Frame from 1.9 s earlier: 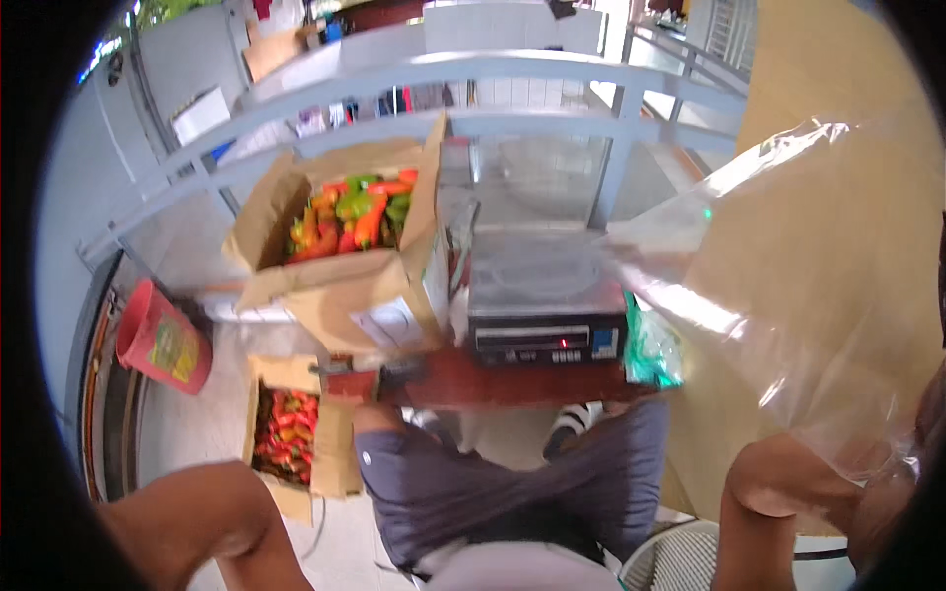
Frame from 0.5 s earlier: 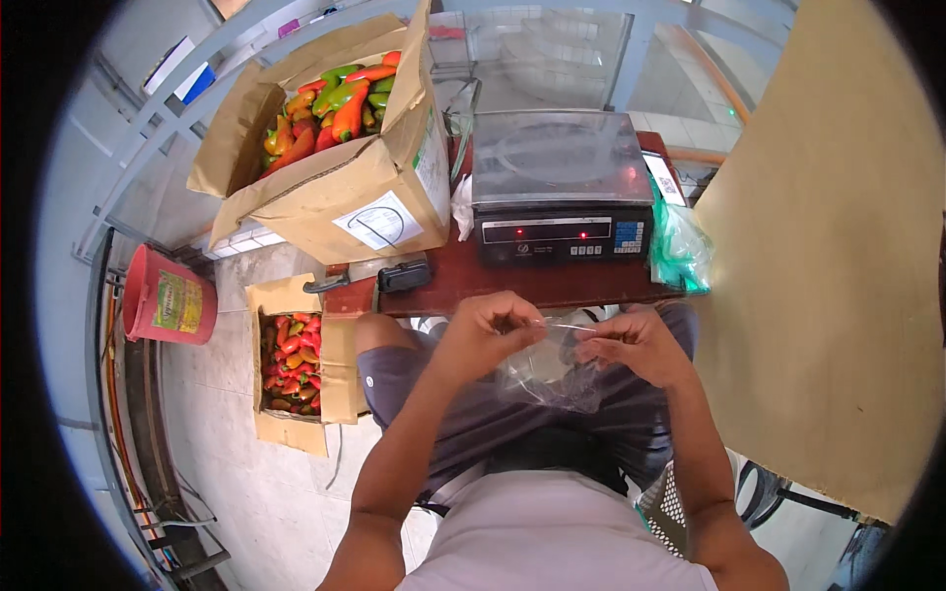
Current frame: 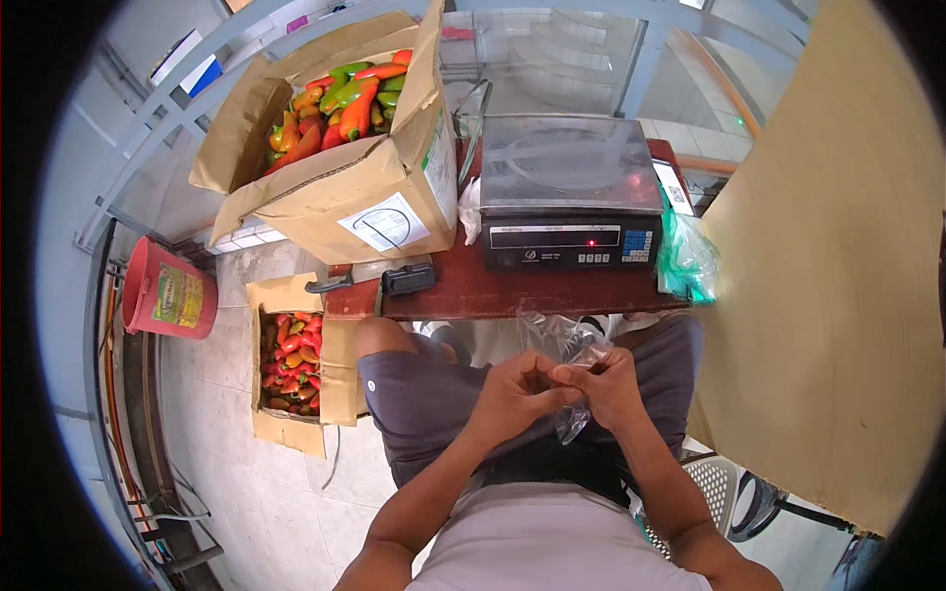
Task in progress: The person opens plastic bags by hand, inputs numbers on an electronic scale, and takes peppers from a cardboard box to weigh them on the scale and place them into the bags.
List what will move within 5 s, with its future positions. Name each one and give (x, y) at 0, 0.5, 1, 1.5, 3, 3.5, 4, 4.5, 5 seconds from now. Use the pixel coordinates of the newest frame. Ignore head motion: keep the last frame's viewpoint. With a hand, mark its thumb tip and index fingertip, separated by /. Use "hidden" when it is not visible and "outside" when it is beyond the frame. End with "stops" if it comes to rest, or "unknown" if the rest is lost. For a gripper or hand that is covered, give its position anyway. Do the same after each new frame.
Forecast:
clear plastic bag: (566, 355) (562, 347) (523, 389) (520, 327) (543, 314) (565, 343) (572, 340) (566, 338) (560, 333)
left hand: (571, 390)/(559, 380) (553, 375)/(555, 368) (487, 379)/(478, 374) (402, 310)/(394, 302) (573, 371)/(559, 359) (561, 376)/(554, 363) (572, 369)/(567, 370) (568, 370)/(560, 372) (571, 364)/(568, 367)
right hand: (562, 371)/(566, 374) (567, 372)/(571, 367) (577, 423)/(567, 396) (618, 345)/(612, 336) (575, 357)/(572, 354) (585, 364)/(580, 356) (590, 366)/(582, 354) (584, 374)/(583, 375) (591, 365)/(589, 372)

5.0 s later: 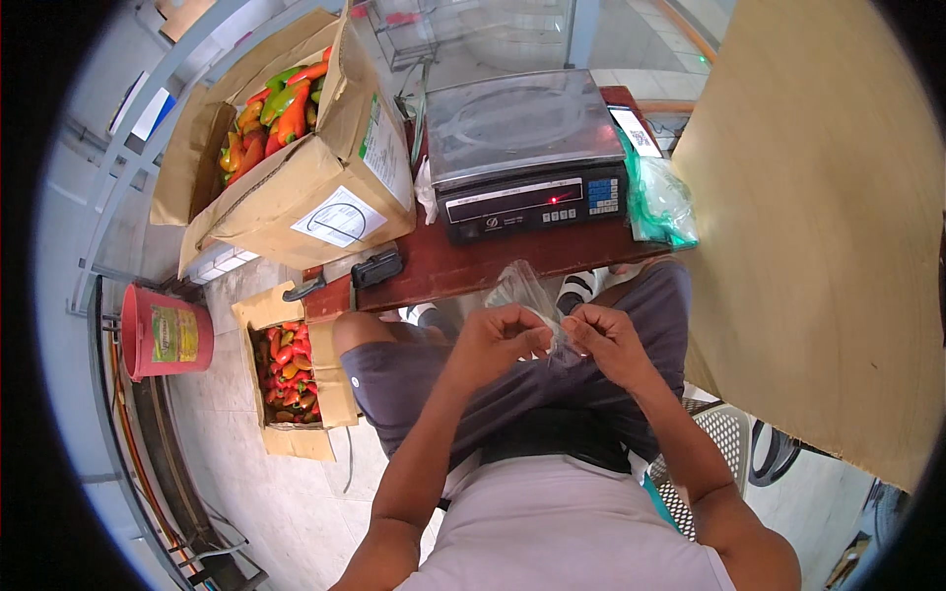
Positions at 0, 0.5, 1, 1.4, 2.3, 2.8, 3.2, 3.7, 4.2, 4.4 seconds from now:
clear plastic bag: (528, 300) (547, 298) (548, 314) (519, 308) (525, 306) (520, 363) (514, 335) (546, 280) (548, 288) (541, 300)
left hand: (545, 331)/(542, 334) (560, 350)/(553, 342) (552, 375)/(553, 376) (520, 357)/(524, 360) (534, 360)/(530, 357) (503, 392)/(516, 391) (485, 395)/(500, 393) (511, 371)/(502, 342) (487, 345)/(503, 335) (495, 344)/(503, 343)
right hand: (566, 329)/(566, 337) (567, 333)/(565, 338) (579, 298)/(571, 289) (549, 334)/(547, 321) (561, 340)/(558, 345) (531, 346)/(510, 317) (530, 295)/(526, 288) (536, 288)/(546, 278) (552, 282)/(566, 271) (553, 279)/(567, 265)

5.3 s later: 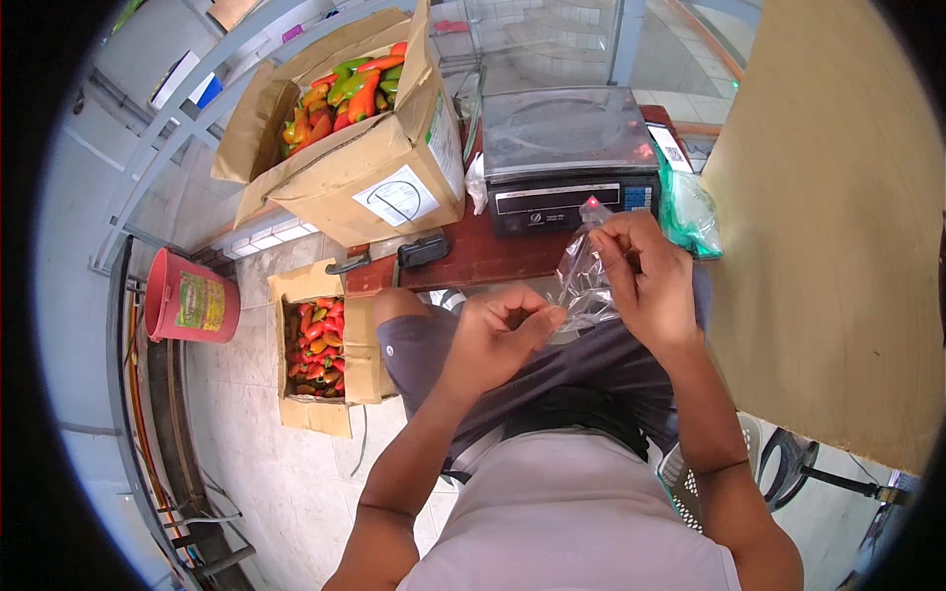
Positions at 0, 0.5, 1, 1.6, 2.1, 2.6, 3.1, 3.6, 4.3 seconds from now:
clear plastic bag: (582, 275) (581, 286) (577, 284) (584, 318) (547, 274) (533, 287) (544, 297) (556, 259) (614, 286)
left hand: (560, 318)/(554, 325) (562, 318)/(561, 321) (533, 303)/(541, 292) (546, 319)/(542, 319) (524, 304)/(510, 308) (511, 274)/(497, 264) (518, 275)/(515, 270) (498, 264)/(501, 239) (365, 88)/(361, 66)
right hand: (600, 244)/(612, 233) (592, 247)/(602, 237) (601, 247)/(611, 236) (588, 243)/(601, 233) (611, 256)/(599, 263) (567, 271)/(576, 273) (568, 293)/(573, 286) (598, 271)/(587, 247) (630, 280)/(639, 239)

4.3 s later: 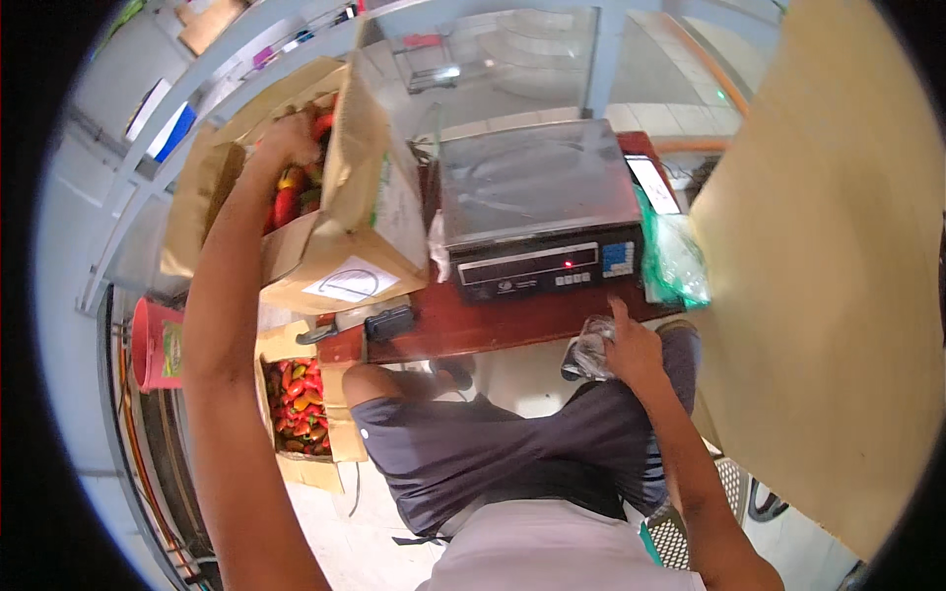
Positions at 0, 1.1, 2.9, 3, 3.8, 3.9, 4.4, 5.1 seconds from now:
clear plastic bag: (593, 349) (596, 346) (591, 345) (589, 345) (595, 345) (594, 344) (593, 348) (603, 329)
left hand: (309, 150)/(304, 123) (320, 164)/(306, 114) (308, 181)/(324, 148) stops
right hand: (610, 340)/(619, 298) (617, 328)/(621, 264) (584, 334)/(613, 263) (583, 334)/(612, 263) (589, 334)/(623, 263) (589, 332)/(623, 261) (589, 339)/(615, 269) (595, 316)/(637, 245)

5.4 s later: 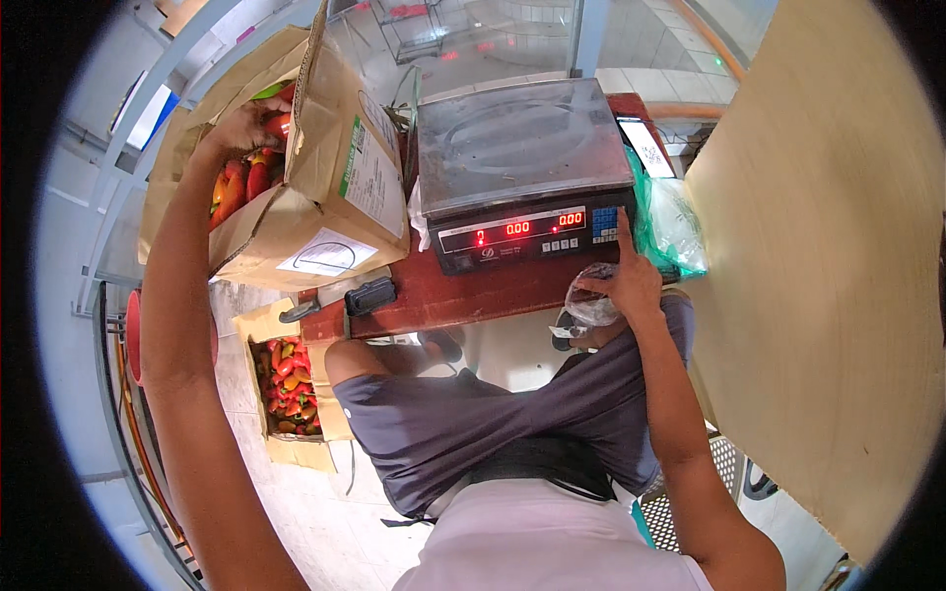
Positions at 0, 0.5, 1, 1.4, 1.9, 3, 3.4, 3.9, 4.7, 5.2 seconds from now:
clear plastic bag: (593, 298) (582, 311) (582, 312) (584, 315) (587, 314) (596, 295) (596, 298) (589, 319) stops
right hand: (584, 282)/(630, 209) (576, 301)/(607, 223) (576, 300)/(604, 222) (579, 304)/(605, 227) (585, 296)/(622, 224) (588, 281)/(630, 210) (589, 281)/(632, 211) (585, 311)/(613, 239) (580, 303)/(607, 229) (578, 303)/(606, 227)

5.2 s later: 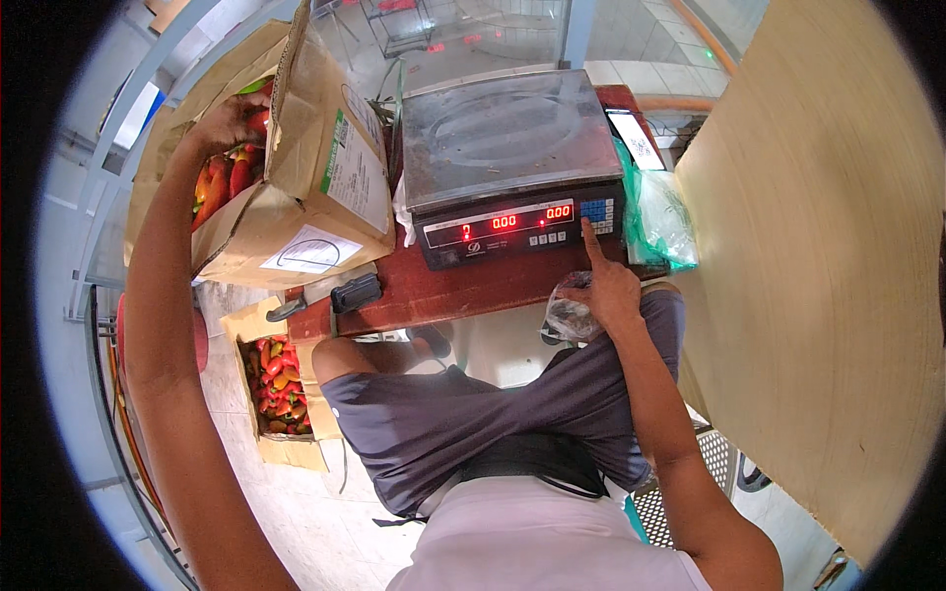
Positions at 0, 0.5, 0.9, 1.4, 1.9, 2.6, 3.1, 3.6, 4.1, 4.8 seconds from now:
right hand: (565, 296)/(593, 219) (565, 295)/(592, 218) (567, 299)/(595, 220) (570, 298)/(602, 222) (569, 294)/(602, 219) (566, 287)/(609, 212) (564, 290)/(594, 212) (562, 286)/(593, 209) (574, 280)/(620, 209) (574, 277)/(616, 202)

